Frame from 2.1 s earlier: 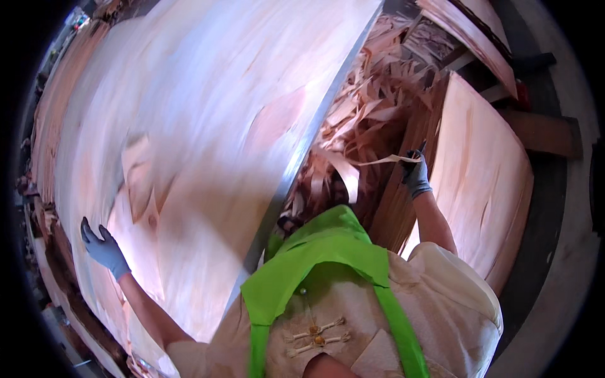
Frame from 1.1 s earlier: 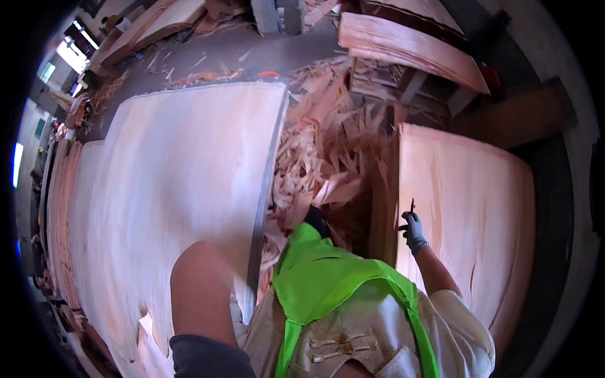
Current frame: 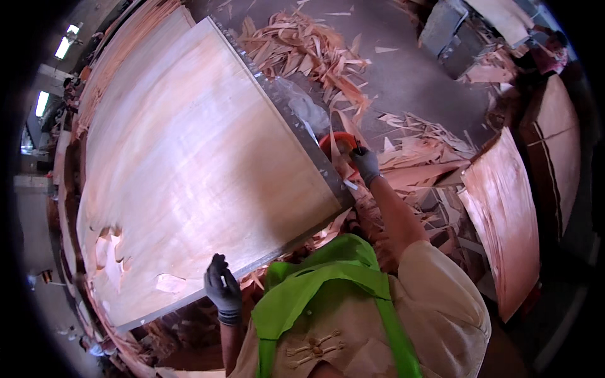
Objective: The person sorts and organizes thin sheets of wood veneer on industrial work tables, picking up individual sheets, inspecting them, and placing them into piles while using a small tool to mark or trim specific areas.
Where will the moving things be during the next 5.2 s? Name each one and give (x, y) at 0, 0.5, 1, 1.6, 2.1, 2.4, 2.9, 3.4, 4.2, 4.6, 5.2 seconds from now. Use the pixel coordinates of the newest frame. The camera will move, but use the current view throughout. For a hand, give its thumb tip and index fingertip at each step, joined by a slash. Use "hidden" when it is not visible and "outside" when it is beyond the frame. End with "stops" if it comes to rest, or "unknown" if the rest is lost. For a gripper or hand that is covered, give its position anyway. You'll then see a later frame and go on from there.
small black knife: (358, 146) (335, 136) (304, 130) (448, 138) (476, 154) (459, 152) (427, 158) (390, 139) (351, 146) (339, 124) (298, 196)
long white tape strip: hidden (345, 182) (316, 162) (412, 151) (466, 194) (454, 194) (396, 187) (373, 193) (333, 150) (324, 207) (304, 315)
left hand: (224, 271)/(218, 256) (275, 252)/(271, 235) (293, 228)/(291, 205) (376, 155)/(380, 143) (428, 133)/(427, 94) (414, 187)/(422, 162) (373, 205)/(380, 192) (359, 224)/(357, 221) (336, 166)/(329, 178) (348, 212)/(344, 216) (313, 276)/(313, 283)
right hand: (349, 153)/(351, 152) (334, 136)/(335, 136) (299, 139)/(304, 140) (436, 153)/(434, 156) (465, 164)/(462, 171) (449, 164)/(451, 170) (415, 174)/(416, 179) (392, 156)/(394, 157) (341, 141)/(342, 146) (335, 141)/(336, 144) (323, 215)/(313, 221)

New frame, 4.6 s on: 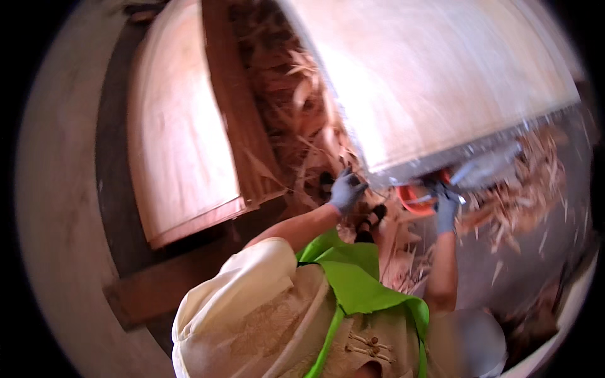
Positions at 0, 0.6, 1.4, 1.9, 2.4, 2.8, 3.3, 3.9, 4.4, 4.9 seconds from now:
small black knife: (452, 194) (385, 127) (246, 40) (271, 3) outside outside outside outside outside (293, 12)
long white tape strip: (367, 155) (245, 118) (239, 43) (250, 20) outside outside outside outside (276, 0) (275, 9)
left hand: (357, 180)/(353, 175) (290, 131)/(282, 130) (227, 60)/(232, 42) (239, 30)/(243, 28) (220, 2)/(222, 2) outside outside outside outside outside
right hand: (435, 184)/(432, 184) (360, 152)/(355, 139) (240, 42)/(242, 48) (262, 6)/(259, 11) outside outside outside outside outside (290, 8)/(291, 8)

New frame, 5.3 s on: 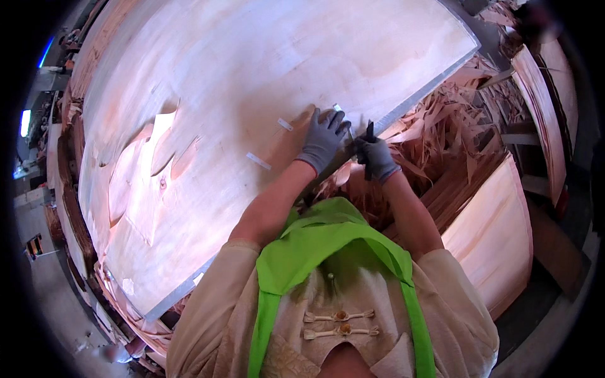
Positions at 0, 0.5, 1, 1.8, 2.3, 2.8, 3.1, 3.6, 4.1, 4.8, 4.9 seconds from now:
small black knife: (370, 130) (341, 167) (336, 144) (400, 176) hidden hidden hidden (307, 200) (278, 200) (274, 163) (319, 158)
large veneer sheet: (246, 104) (246, 104) (246, 104) (246, 104) (246, 104) (246, 104) (246, 104) (246, 104) (189, 171) (182, 162) (196, 136)
long white tape strip: (351, 135) (327, 167) (320, 155) (380, 193) hidden hidden hidden hidden hidden hidden hidden
knotted veneer offcut: (151, 178) (151, 178) (151, 178) (151, 178) (151, 178) (153, 183) (157, 167) (109, 128) (118, 130) stops
left hand: (337, 134)/(347, 123) (316, 128)/(326, 115) (295, 170)/(298, 152) (329, 128)/(336, 112) (340, 121)/(345, 108) (165, 209)/(154, 200) (151, 209)/(149, 207) (87, 167)/(85, 165) (215, 261)/(224, 260) (159, 257)/(160, 250) (154, 253)/(156, 247)
right hand: (355, 136)/(355, 139) (331, 175)/(330, 178) (325, 155)/(325, 154) (397, 185)/(394, 183) (393, 214)/(392, 212) (303, 191)/(306, 191) (311, 189)/(313, 192) (305, 203)/(302, 205) (272, 214)/(270, 206) (266, 178)/(261, 168) (303, 163)/(301, 155)

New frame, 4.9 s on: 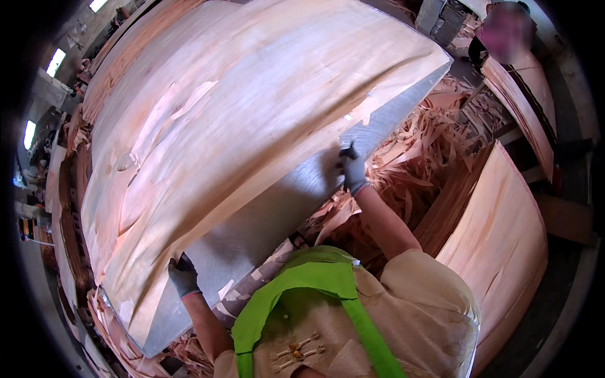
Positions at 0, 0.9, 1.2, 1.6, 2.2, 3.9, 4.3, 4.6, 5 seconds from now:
small black knife: (351, 148) (344, 121) (363, 128) (387, 138) (337, 198) (312, 198) (313, 189) stops
large veneer sheet: (241, 132) (238, 122) (235, 115) (240, 140) (236, 181) stops
small leaf-shaped veneer scrap: (364, 115) (364, 115) (364, 115) (407, 138) (412, 145) hidden hidden hidden hidden
left hand: (171, 264)/(174, 257) (155, 245)/(159, 238) (153, 243)/(156, 236) (169, 265)/(172, 258) (184, 293)/(187, 286) (289, 210)/(290, 189) (299, 208)/(301, 188) unknown
right hand: (338, 154)/(335, 148) (337, 141)/(334, 135) (326, 130)/(326, 129) (379, 139)/(375, 140) (332, 162)/(332, 164) (313, 207)/(315, 196) stops

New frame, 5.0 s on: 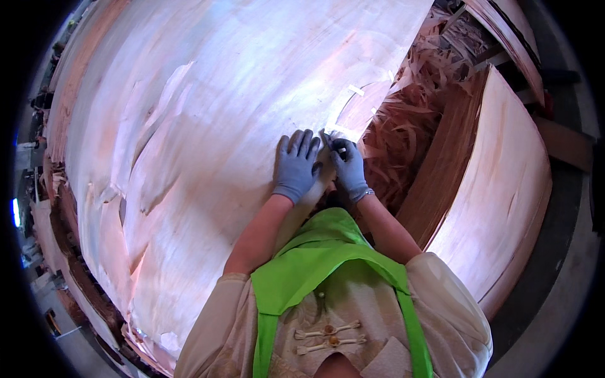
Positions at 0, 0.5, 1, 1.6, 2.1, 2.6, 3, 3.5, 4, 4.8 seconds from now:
small black knife: (327, 140) (325, 136) (343, 126) (346, 115) (351, 116) (352, 118) (356, 121) (359, 122) (361, 127) (351, 129)
right hand: (334, 153)/(335, 143) (329, 146)/(331, 139) (333, 135)/(340, 131) (333, 122)/(333, 124) (337, 123)/(336, 124) (336, 126)/(336, 127) (340, 126)/(339, 128) (343, 128)/(342, 130) (345, 131)/(344, 134) (337, 131)/(335, 132)

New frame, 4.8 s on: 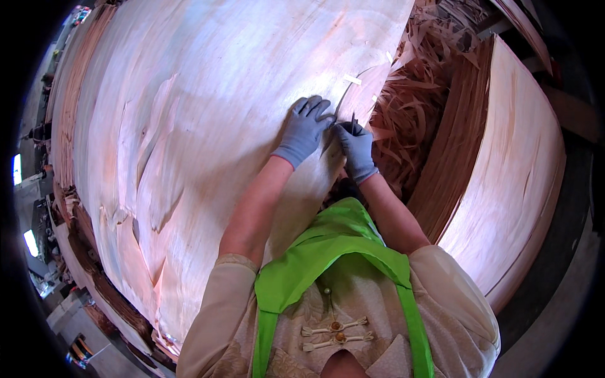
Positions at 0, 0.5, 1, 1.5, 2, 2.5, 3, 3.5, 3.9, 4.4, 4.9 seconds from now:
small black knife: (353, 122) (339, 120) (375, 115) (384, 136) (337, 99) (337, 98) (344, 100) (372, 109) (393, 124) hidden hidden
large veneer sheet: (232, 151) (232, 151) (232, 151) (232, 151) (232, 151) (232, 151) (232, 151) (232, 151) (245, 152) (245, 220) (220, 194)
left hand: (322, 125)/(332, 119) (320, 124)/(327, 115) (319, 124)/(324, 120) (330, 125)/(323, 124) (328, 126)/(324, 125) (330, 126)/(325, 124) (326, 123)/(323, 122) (309, 119)/(306, 111) (272, 254)/(280, 257) (290, 296)/(291, 291) (223, 296)/(219, 301)
right hand: (338, 126)/(336, 126) (329, 127)/(330, 125) (362, 125)/(356, 123) (370, 139)/(367, 137) (332, 113)/(339, 102) (332, 114)/(340, 106) (342, 112)/(341, 106) (365, 115)/(364, 111) (385, 119)/(376, 121) (400, 91)/(389, 92) (365, 12)/(356, 15)

